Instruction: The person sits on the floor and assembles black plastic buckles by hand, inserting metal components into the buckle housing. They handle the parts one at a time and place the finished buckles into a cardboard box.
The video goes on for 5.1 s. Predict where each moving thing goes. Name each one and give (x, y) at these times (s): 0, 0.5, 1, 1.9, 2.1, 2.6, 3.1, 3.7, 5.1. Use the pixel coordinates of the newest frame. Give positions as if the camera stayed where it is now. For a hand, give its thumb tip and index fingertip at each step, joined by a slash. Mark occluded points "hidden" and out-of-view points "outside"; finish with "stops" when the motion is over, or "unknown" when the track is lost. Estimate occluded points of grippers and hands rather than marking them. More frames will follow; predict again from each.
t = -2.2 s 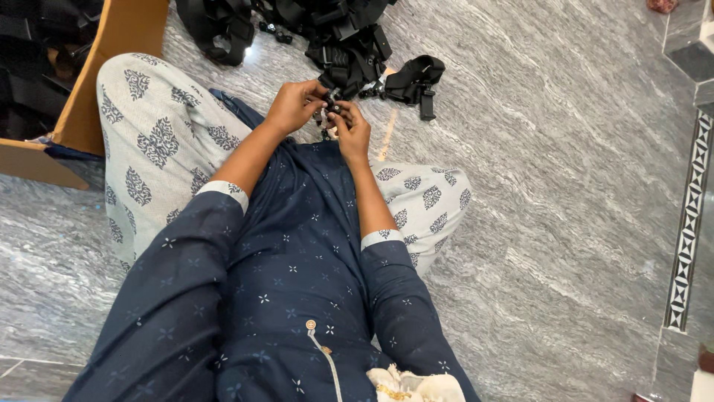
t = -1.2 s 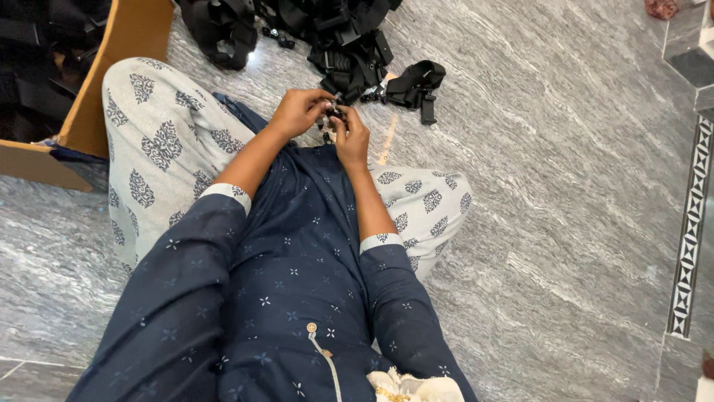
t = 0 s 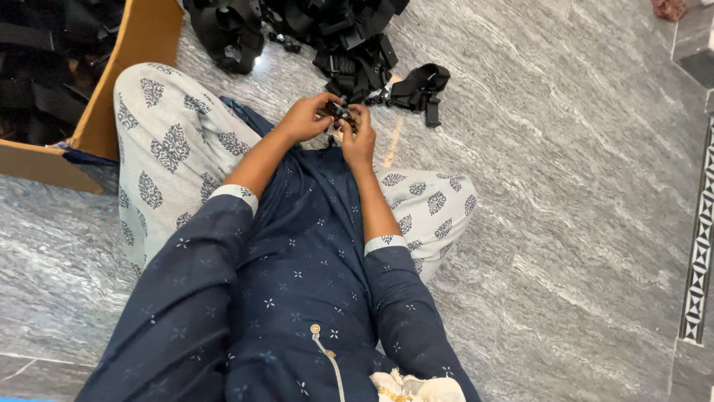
black plastic buckle with metal insert: (338, 112) (340, 109) (321, 90) (339, 113) (341, 110) (341, 110) (333, 97) (322, 88) (322, 94)
left hand: (331, 119)/(337, 104) (332, 112)/(332, 104) (318, 92)/(320, 86) (333, 108)/(337, 111) (331, 110)/(334, 108) (332, 112)/(339, 105) (328, 100)/(329, 92) (324, 92)/(318, 87) (320, 93)/(327, 92)
right hand: (343, 120)/(349, 108) (339, 120)/(349, 102) (337, 119)/(342, 106) (344, 115)/(348, 110) (344, 116)/(345, 112) (343, 116)/(345, 115) (340, 116)/(340, 111) (330, 140)/(326, 126) (335, 127)/(335, 118)

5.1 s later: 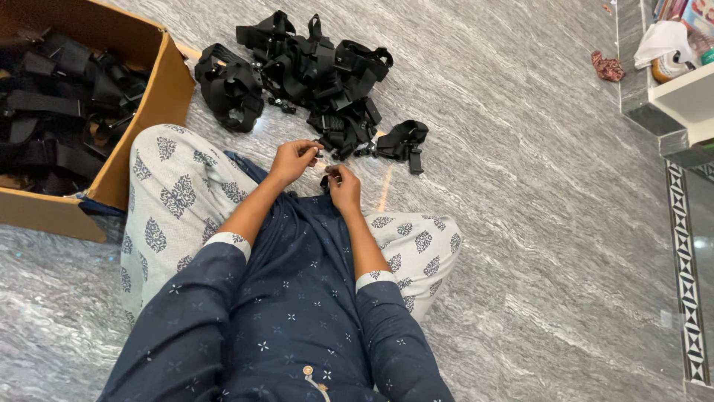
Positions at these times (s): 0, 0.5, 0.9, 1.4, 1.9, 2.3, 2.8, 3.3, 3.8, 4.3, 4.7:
black plastic buckle with metal insert: (317, 150) (317, 154) (325, 161) (325, 162) (324, 160) (323, 161) (329, 163) stops
left hand: (315, 149)/(321, 148) (325, 161)/(321, 150) (323, 151)/(327, 159) (320, 149)/(328, 160) (323, 152)/(322, 157) (327, 164)/(324, 157) (326, 159)/(332, 157) (325, 162)/(329, 159) (327, 160)/(334, 156) (326, 163)/(332, 156) (326, 170)/(335, 157)
right hand: (330, 178)/(329, 170) (328, 176)/(333, 162) (321, 172)/(330, 151) (322, 169)/(329, 162) (325, 167)/(332, 171) (325, 167)/(334, 170) (330, 167)/(335, 161) (329, 168)/(333, 163) (329, 164)/(333, 159) (333, 167)/(341, 151) (333, 168)/(342, 146)

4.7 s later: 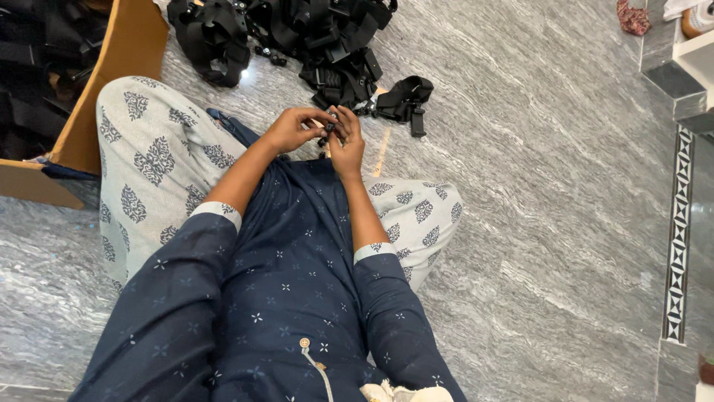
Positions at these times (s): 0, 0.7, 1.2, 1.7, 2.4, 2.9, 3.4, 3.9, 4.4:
black plastic buckle with metal insert: (329, 126) (325, 121) (326, 130) (331, 120) (319, 113) (316, 110) (305, 113) stops
left hand: (323, 135)/(334, 120) (315, 128)/(331, 112) (318, 138)/(329, 123) (323, 122)/(325, 111) (316, 112)/(321, 108) (315, 113)/(318, 108) (306, 112)/(307, 109) stops
right hand: (331, 132)/(341, 108) (326, 128)/(335, 111) (329, 132)/(330, 122) (332, 124)/(336, 116) (319, 128)/(328, 119) (313, 134)/(327, 120) (322, 153)/(326, 135) (328, 152)/(329, 133) (329, 147)/(334, 142)

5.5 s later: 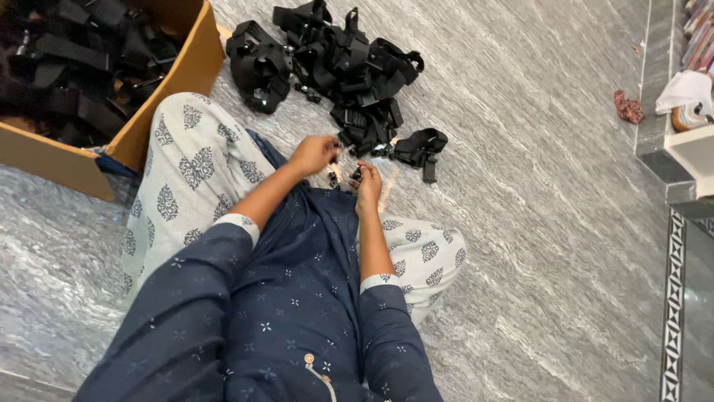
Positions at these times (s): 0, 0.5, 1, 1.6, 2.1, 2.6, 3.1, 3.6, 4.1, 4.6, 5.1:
small black buckle piece with metal stud: (357, 174) (357, 174) (354, 174) (361, 171) (360, 169) (354, 158) stops
black plastic buckle housing: (334, 180) (334, 180) (334, 180) (337, 180) (333, 151) stops
left hand: (337, 151)/(336, 144) (142, 21)/(171, 23) (153, 25)/(176, 35) (331, 179)/(341, 172) (333, 155)/(333, 147) (338, 156)/(335, 150) (341, 158)/(345, 154) (338, 155)/(343, 153) (341, 165)/(344, 154) (338, 159)/(340, 151) (341, 159)/(340, 149)
right hand: (363, 166)/(359, 162) (362, 166)/(358, 164) (360, 166)/(358, 165) (366, 170)/(365, 167) (357, 172)/(362, 162) (353, 165)/(357, 153) (355, 161)/(361, 154) (357, 162)/(359, 155) (350, 164)/(353, 155) stops

